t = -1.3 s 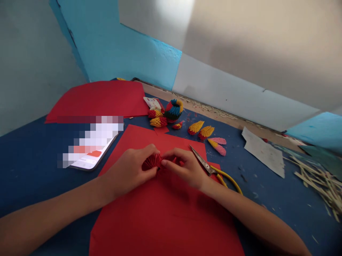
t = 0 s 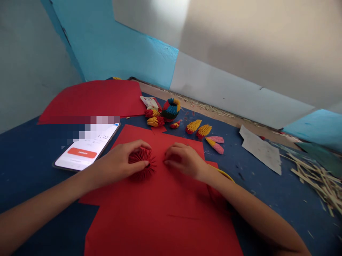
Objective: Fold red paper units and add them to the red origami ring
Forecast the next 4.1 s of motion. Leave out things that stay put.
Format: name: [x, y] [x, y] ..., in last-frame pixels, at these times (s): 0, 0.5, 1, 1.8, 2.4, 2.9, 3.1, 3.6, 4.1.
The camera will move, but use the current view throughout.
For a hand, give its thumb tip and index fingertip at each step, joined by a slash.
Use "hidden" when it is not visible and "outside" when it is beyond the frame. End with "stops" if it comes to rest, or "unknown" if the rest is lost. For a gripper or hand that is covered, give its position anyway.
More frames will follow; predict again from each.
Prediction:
red origami ring: [142, 164] [140, 157] [138, 159] [137, 160] [135, 164] [132, 168] stops
small folded red paper unit: [166, 161] [170, 152] [169, 147] hidden hidden hidden hidden hidden hidden
small red paper piece: [159, 129] [159, 129] [159, 129] [156, 130] [179, 183] [178, 182] [178, 180] [177, 179] [181, 177]
left hand: [148, 159]/[151, 150] [146, 154]/[150, 144] [145, 156]/[147, 147] [142, 141]/[145, 140] [179, 178]/[170, 170] [176, 180]/[170, 177] [175, 178]/[171, 179] [173, 176]/[172, 176] [176, 174]/[174, 176]
right hand: [166, 161]/[165, 161] [168, 153]/[169, 146] [168, 149]/[166, 147] [159, 131]/[159, 133] [181, 177]/[179, 165] [177, 181]/[176, 172] [175, 179]/[172, 169] [175, 175]/[172, 172] [181, 169]/[179, 170]

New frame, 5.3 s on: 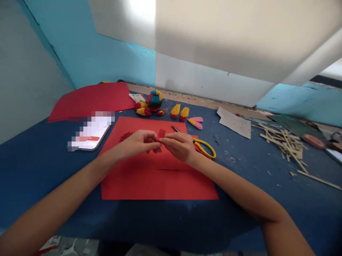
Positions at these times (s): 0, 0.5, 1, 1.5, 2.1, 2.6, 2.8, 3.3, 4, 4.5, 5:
small red paper piece: [161, 135] [158, 142] [159, 142] [161, 142] [161, 137] [163, 134] [163, 136] [164, 142] [162, 141] [160, 143] [160, 142]
left hand: [163, 144]/[159, 147] [159, 138]/[157, 143] [157, 140]/[159, 143] [158, 142]/[160, 143] [157, 137]/[160, 140] [159, 134]/[161, 137] [160, 139]/[161, 144] [164, 144]/[162, 146] [158, 142]/[158, 145] [157, 144]/[158, 147] [157, 141]/[159, 148]
right hand: [166, 143]/[161, 142] [163, 146]/[159, 146] [164, 142]/[162, 144] [163, 142]/[164, 144] [165, 141]/[165, 134] [166, 133]/[164, 136] [166, 136]/[163, 133] [164, 147]/[163, 143] [165, 143]/[165, 140] [163, 144]/[160, 144] [167, 144]/[162, 146]

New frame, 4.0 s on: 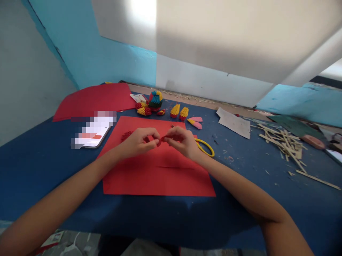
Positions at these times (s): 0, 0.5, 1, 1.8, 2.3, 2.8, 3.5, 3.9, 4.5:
small red paper piece: [162, 139] [160, 141] [159, 140] [162, 139] [158, 136] [161, 134] [159, 133] [160, 132] [163, 136]
right hand: [164, 141]/[165, 138] [162, 142]/[160, 142] [166, 142]/[161, 144] [166, 134]/[166, 130] [166, 143]/[159, 140] [166, 134]/[165, 139] [161, 136]/[167, 133] [162, 136]/[162, 130] [168, 136]/[165, 130]

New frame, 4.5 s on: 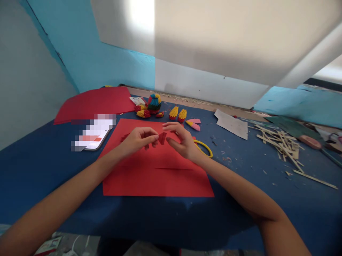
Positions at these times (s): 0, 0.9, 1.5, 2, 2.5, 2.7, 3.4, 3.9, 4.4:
small red paper piece: [162, 138] [160, 138] [161, 142] [161, 149] [161, 142] [161, 142] [161, 134] [163, 140] [160, 145]
left hand: [159, 137]/[159, 142] [157, 137]/[157, 142] [159, 143]/[158, 147] [161, 148]/[159, 153] [160, 143]/[158, 149] [160, 143]/[157, 149] [159, 136]/[155, 142] [159, 140]/[155, 147] [155, 143]/[154, 149]
right hand: [167, 137]/[163, 132] [163, 138]/[163, 131] [160, 143]/[163, 134] [161, 152]/[163, 141] [164, 145]/[166, 132] [165, 144]/[167, 133] [160, 140]/[166, 133] [163, 138]/[162, 138] [161, 142]/[161, 145]

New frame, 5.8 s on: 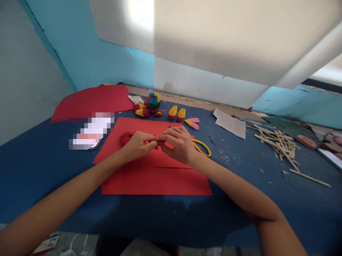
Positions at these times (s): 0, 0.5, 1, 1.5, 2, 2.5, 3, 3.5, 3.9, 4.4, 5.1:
small red paper piece: [159, 143] [158, 131] [161, 133] [160, 131] [163, 134] [159, 138] [161, 136] [159, 141] [160, 142] [159, 138] [158, 136]
left hand: [154, 143]/[157, 150] [153, 131]/[157, 138] [154, 134]/[156, 142] [154, 133]/[155, 139] [157, 136]/[159, 139] [154, 140]/[149, 146] [153, 133]/[154, 144] [157, 139]/[158, 143] [158, 141]/[157, 145] [157, 137]/[156, 141] [155, 137]/[155, 142]
right hand: [160, 141]/[159, 143] [161, 143]/[154, 133] [164, 133]/[163, 134] [162, 134]/[161, 133] [163, 136]/[162, 136] [158, 142]/[158, 141] [161, 135]/[159, 140] [161, 138]/[159, 142] [161, 139]/[159, 143] [159, 138]/[158, 139] [160, 139]/[156, 139]

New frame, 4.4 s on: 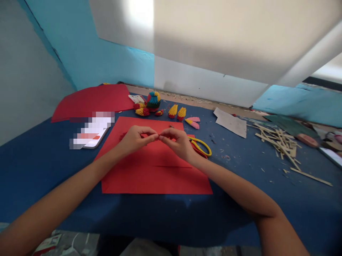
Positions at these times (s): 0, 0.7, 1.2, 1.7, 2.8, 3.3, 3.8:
left hand: [158, 136]/[156, 140] [155, 136]/[156, 141] [155, 133]/[155, 140] [158, 136]/[155, 143] [157, 139]/[159, 141] [144, 128]/[151, 126] [94, 115]/[104, 115]

